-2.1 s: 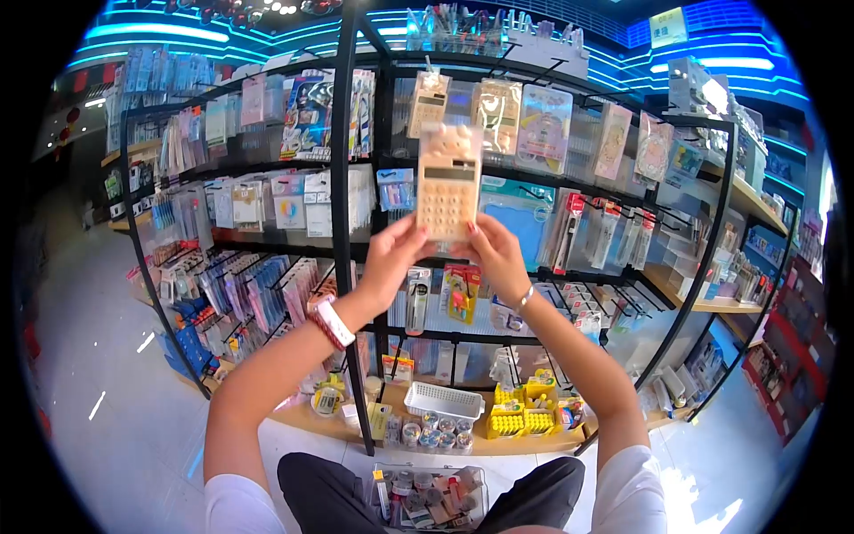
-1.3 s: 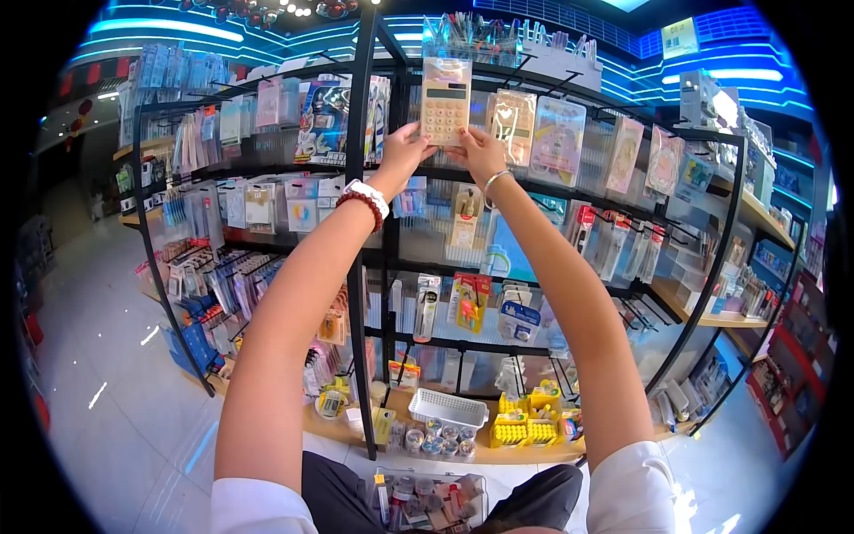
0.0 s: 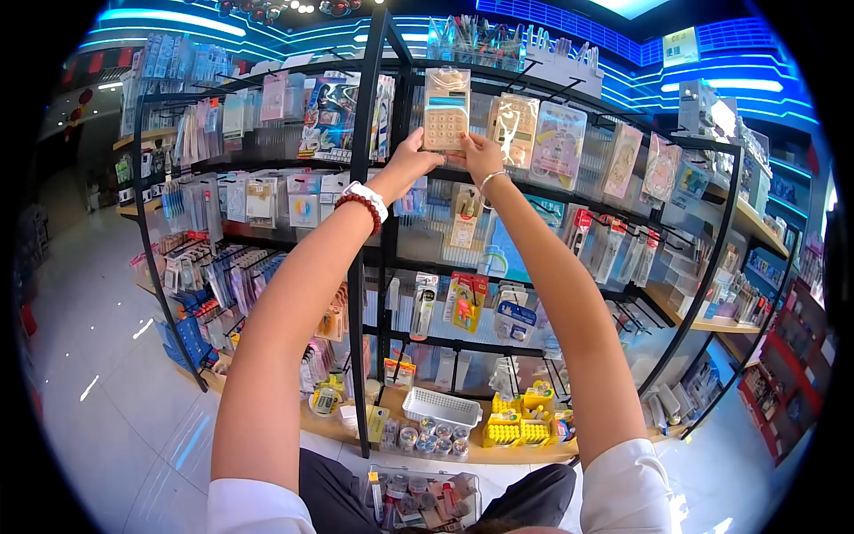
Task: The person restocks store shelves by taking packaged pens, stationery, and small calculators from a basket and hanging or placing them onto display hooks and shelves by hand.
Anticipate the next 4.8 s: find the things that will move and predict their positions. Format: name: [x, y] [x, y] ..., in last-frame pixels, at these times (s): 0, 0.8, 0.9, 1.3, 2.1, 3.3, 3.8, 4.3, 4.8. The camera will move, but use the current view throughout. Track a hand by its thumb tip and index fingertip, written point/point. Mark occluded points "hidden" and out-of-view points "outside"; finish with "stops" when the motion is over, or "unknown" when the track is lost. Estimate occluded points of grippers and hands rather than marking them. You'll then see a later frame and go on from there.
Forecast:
left hand: [443, 155]/[442, 130] [441, 177]/[418, 147] [443, 203]/[423, 170] [463, 291]/[460, 248] [429, 448]/[438, 435] [442, 517]/[432, 509] [439, 514]/[437, 518] [434, 519]/[434, 520] [429, 518]/[434, 519]
right hand: [462, 129]/[454, 130] [462, 127]/[456, 134] [458, 128]/[453, 134] [453, 129]/[450, 131] outside/[316, 527] outside [457, 512]/[452, 510] [439, 513]/[434, 513] [436, 513]/[430, 513]

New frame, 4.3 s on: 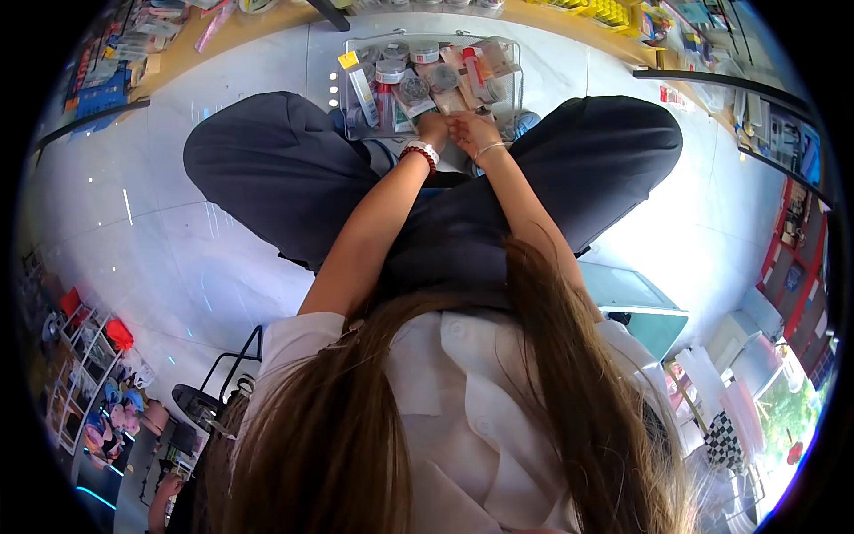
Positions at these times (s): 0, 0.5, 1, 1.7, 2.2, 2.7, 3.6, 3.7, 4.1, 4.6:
peach packaged calculator: [451, 101] [450, 102] [449, 99] [437, 91] [430, 94] [427, 87] [434, 91] stops
left hand: [452, 114]/[453, 117] [445, 114]/[451, 116] [447, 114]/[455, 116] [448, 110]/[431, 112] [434, 114]/[428, 117] [417, 114]/[411, 111] [420, 115]/[424, 110] stops

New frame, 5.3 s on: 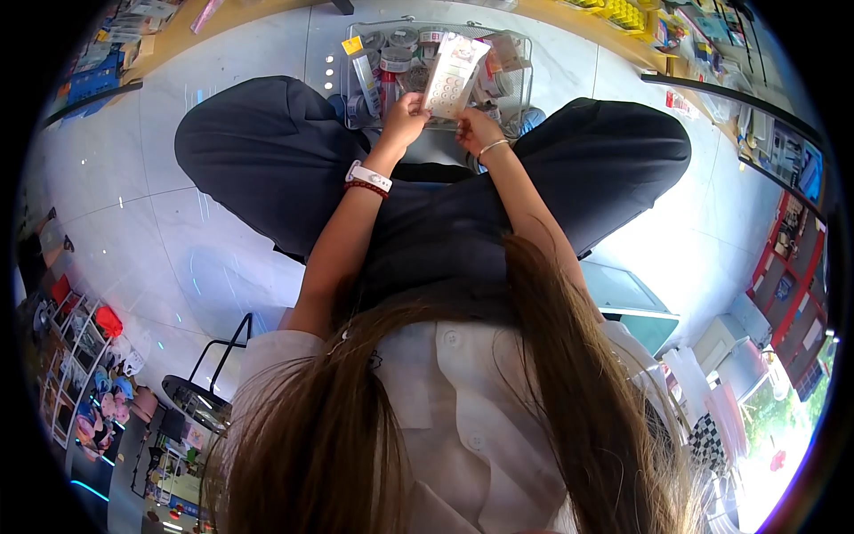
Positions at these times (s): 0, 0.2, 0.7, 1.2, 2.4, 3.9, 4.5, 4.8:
peach packaged calculator: [452, 79] [453, 78] [449, 80] [445, 80] [434, 83] [431, 80] [409, 92] [408, 93]
left hand: [430, 108]/[428, 96] [431, 110]/[429, 97] [429, 112]/[425, 101] [428, 112]/[422, 102] [426, 110]/[419, 115] [429, 109]/[423, 104] [405, 68]/[363, 55] [388, 65]/[377, 64]
right hand: [458, 108]/[460, 112] [460, 107]/[462, 111] [458, 105]/[462, 113] [454, 108]/[460, 113] [447, 110]/[452, 110] stops

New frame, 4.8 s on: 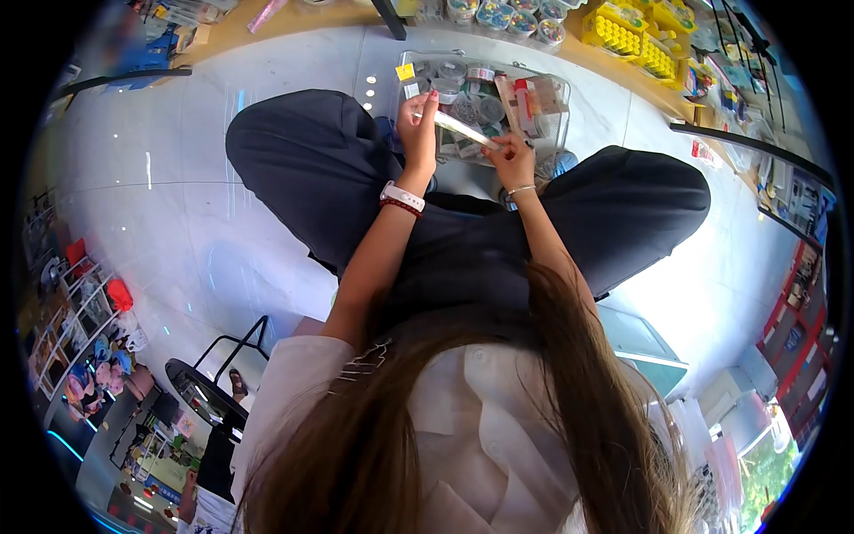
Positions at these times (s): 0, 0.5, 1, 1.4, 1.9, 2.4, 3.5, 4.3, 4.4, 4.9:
peach packaged calculator: [455, 125] [461, 123] outside hidden hidden hidden hidden hidden hidden hidden
left hand: [440, 97]/[430, 95] [417, 97]/[423, 94] [464, 39]/outside unknown
right hand: [484, 148]/[493, 140] [489, 146]/[496, 139] [512, 98]/[532, 80] unknown

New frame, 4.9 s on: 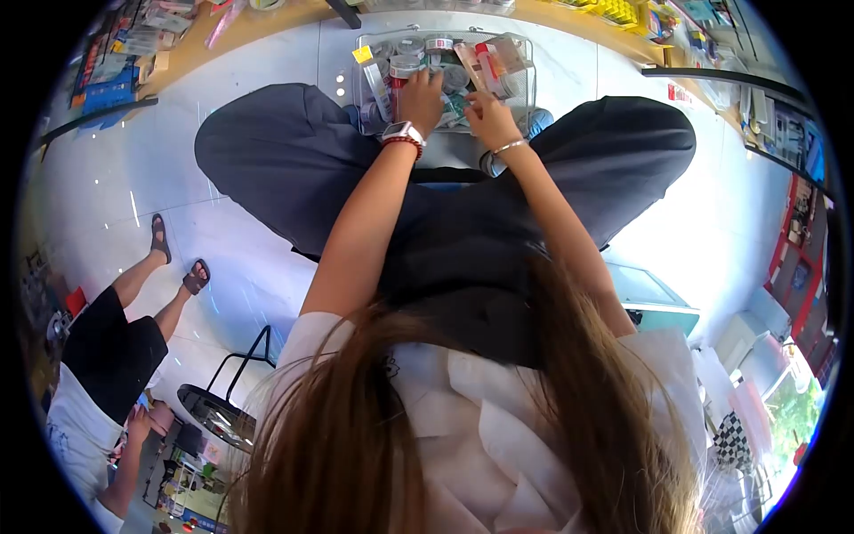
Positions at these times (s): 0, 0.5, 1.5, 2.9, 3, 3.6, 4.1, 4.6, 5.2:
peach packaged calculator: [472, 69] [472, 69] [472, 69] [435, 68] [419, 53] hidden hidden hidden hidden
small round clear jar of clips: [454, 77] [438, 72] [473, 101] hidden hidden hidden hidden hidden hidden
left hand: [437, 87]/[433, 64] [455, 81]/[441, 71] [399, 79]/[393, 68] [444, 65]/[467, 46] [422, 45]/[454, 13] unknown
right hand: [468, 105]/[469, 95] [458, 115]/[472, 84] [460, 113]/[486, 88] [445, 118]/[477, 91] [450, 99]/[492, 55] unknown

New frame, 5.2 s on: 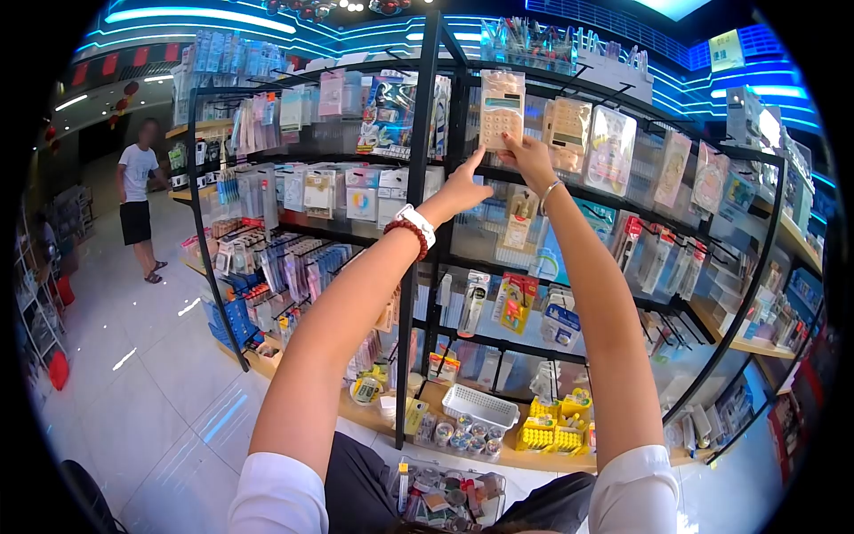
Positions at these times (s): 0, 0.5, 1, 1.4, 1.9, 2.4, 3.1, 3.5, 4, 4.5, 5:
peach packaged calculator: [502, 112] [502, 117] [499, 113] [497, 120] hidden hidden hidden hidden hidden [512, 139] [512, 139]
slim clear stationery pack with yellow tag: [403, 487] [403, 487] [403, 487] [403, 487] [403, 487] [401, 477] [440, 480] [452, 478] [462, 477] [470, 468] [470, 466]
left hand: [491, 187]/[481, 144] [494, 189]/[486, 145] [441, 233]/[442, 177] [434, 258]/[433, 202] [421, 424]/[422, 418] [411, 482]/[401, 478] [449, 474]/[452, 465] [450, 463]/[452, 459] [472, 458]/[476, 457] [480, 457]/[484, 458] [482, 454]/[487, 455]
right hand: [506, 131]/[503, 136] [505, 128]/[504, 140] [500, 129]/[500, 137] [491, 150]/[508, 156] [486, 427]/[494, 418] [478, 507]/[472, 505] [456, 493]/[447, 494] [451, 497]/[449, 496] [459, 496]/[458, 495] [465, 490]/[463, 488] [475, 487]/[473, 486]

